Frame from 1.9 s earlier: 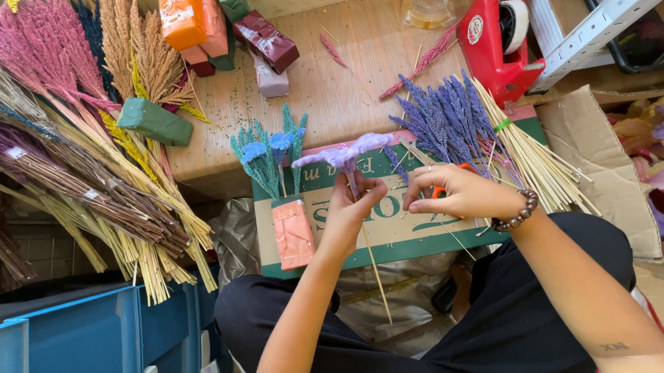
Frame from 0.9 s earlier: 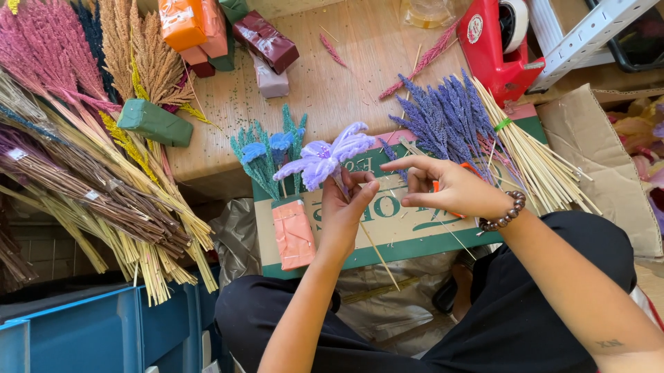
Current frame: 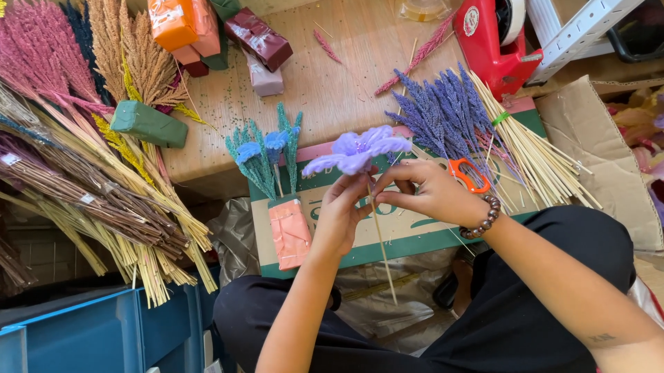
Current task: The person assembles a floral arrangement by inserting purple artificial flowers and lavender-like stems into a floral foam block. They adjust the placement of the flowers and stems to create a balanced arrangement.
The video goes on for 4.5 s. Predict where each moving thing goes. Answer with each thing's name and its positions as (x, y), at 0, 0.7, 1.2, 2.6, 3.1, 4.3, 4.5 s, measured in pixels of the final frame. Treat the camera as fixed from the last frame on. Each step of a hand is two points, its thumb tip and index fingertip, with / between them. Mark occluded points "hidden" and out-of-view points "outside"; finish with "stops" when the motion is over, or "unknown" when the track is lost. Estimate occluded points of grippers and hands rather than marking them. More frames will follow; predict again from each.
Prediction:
purple artificial flower on a wooden stem: (362, 162) (369, 169) (370, 172) (384, 163) (385, 164) (365, 160) (364, 160)
left hand: (363, 176)/(374, 168) (374, 186)/(371, 186) (381, 185)/(378, 187) (377, 198)/(380, 181) (378, 200)/(380, 180) (363, 176)/(375, 177) (362, 175)/(375, 176)
right hand: (379, 199)/(376, 195) (372, 195)/(394, 192) (374, 190)/(392, 190) (385, 193)/(393, 188) (383, 194)/(389, 189) (382, 189)/(385, 185) (381, 190)/(385, 184)

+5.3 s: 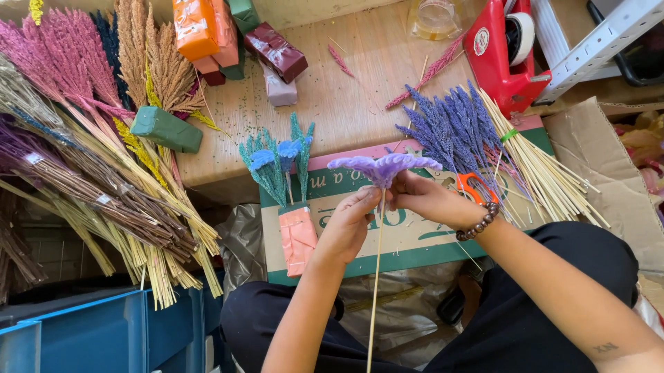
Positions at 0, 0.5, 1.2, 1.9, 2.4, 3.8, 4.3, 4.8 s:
purple artificial flower on a wooden stem: (384, 173) (353, 163) (362, 169) (363, 168) (357, 165) (347, 166) (345, 177) (344, 179)
left hand: (378, 192)/(386, 196) (360, 180)/(368, 178) (375, 181)/(374, 175) (383, 191)/(378, 189) (382, 183)/(378, 183) (347, 189)/(373, 180) (360, 182)/(367, 172) (362, 183)/(370, 175)
right hand: (389, 203)/(383, 197) (399, 179)/(394, 175) (380, 193)/(379, 189) (385, 185)/(386, 188) (393, 179)/(384, 179) (382, 174)/(381, 173) (376, 186)/(374, 175) (383, 189)/(382, 188)

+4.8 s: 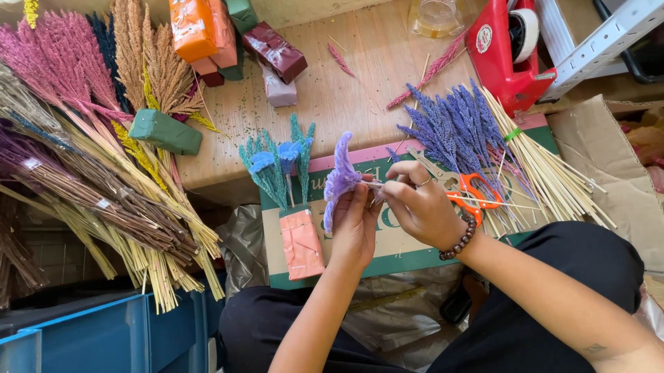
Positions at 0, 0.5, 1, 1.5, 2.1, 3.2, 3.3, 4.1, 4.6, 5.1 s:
purple artificial flower on a wooden stem: (344, 181) (350, 182) (353, 185) (351, 185) (345, 185) (356, 172) (356, 171) (347, 173) stops
left hand: (362, 185)/(370, 177) (367, 186)/(380, 180) (387, 188)/(384, 184) (387, 188)/(384, 187) (375, 191)/(373, 189) (381, 184)/(383, 178) (383, 185)/(384, 181) (374, 185)/(374, 186) (366, 189)/(369, 192) (367, 189)/(372, 181)
right hand: (384, 192)/(383, 191) (388, 179)/(393, 182) (385, 174)/(397, 184) (383, 172)/(392, 182) (394, 169)/(390, 166) (393, 180)/(389, 194) (392, 180)/(389, 193) (386, 181)/(387, 186) (386, 190)/(377, 185) (387, 184)/(382, 185)

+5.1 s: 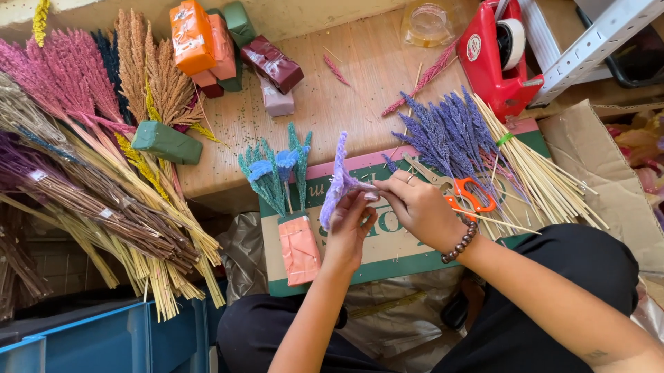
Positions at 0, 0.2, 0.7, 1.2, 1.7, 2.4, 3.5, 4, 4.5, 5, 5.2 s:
left hand: (363, 195)/(368, 187) (364, 188)/(367, 175) (360, 193)/(368, 185) (364, 193)/(375, 186) (372, 195)/(375, 186) (368, 195)/(367, 190) (367, 194)/(373, 184) (360, 190)/(371, 182) (362, 189)/(376, 185) (357, 186)/(372, 174) (359, 188)/(373, 174)
right hand: (382, 189)/(377, 190) (381, 190)/(379, 194) (377, 199)/(375, 193) (384, 190)/(383, 196) (381, 189)/(385, 193) (378, 203)/(378, 189) (377, 199)/(378, 207) (374, 191)/(367, 207) (376, 194)/(371, 207) (373, 189)/(365, 216) (372, 191)/(372, 213)

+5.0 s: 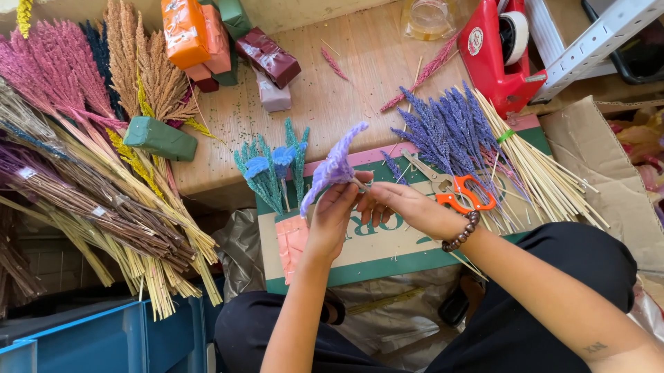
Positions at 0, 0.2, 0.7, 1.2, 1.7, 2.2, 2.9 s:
purple artificial flower on a wooden stem: (338, 171) (339, 171) (325, 166) (319, 160) stops
left hand: (355, 185)/(370, 172) (357, 186)/(371, 172) (349, 180)/(362, 176) (331, 177)/(340, 165) (320, 174)/(330, 165) stops
right hand: (371, 187)/(363, 214) (370, 189)/(370, 212) (372, 204)/(368, 214) (433, 148)/(424, 133) (537, 62)/(541, 86) (531, 68)/(528, 76) (543, 75)/(541, 91)

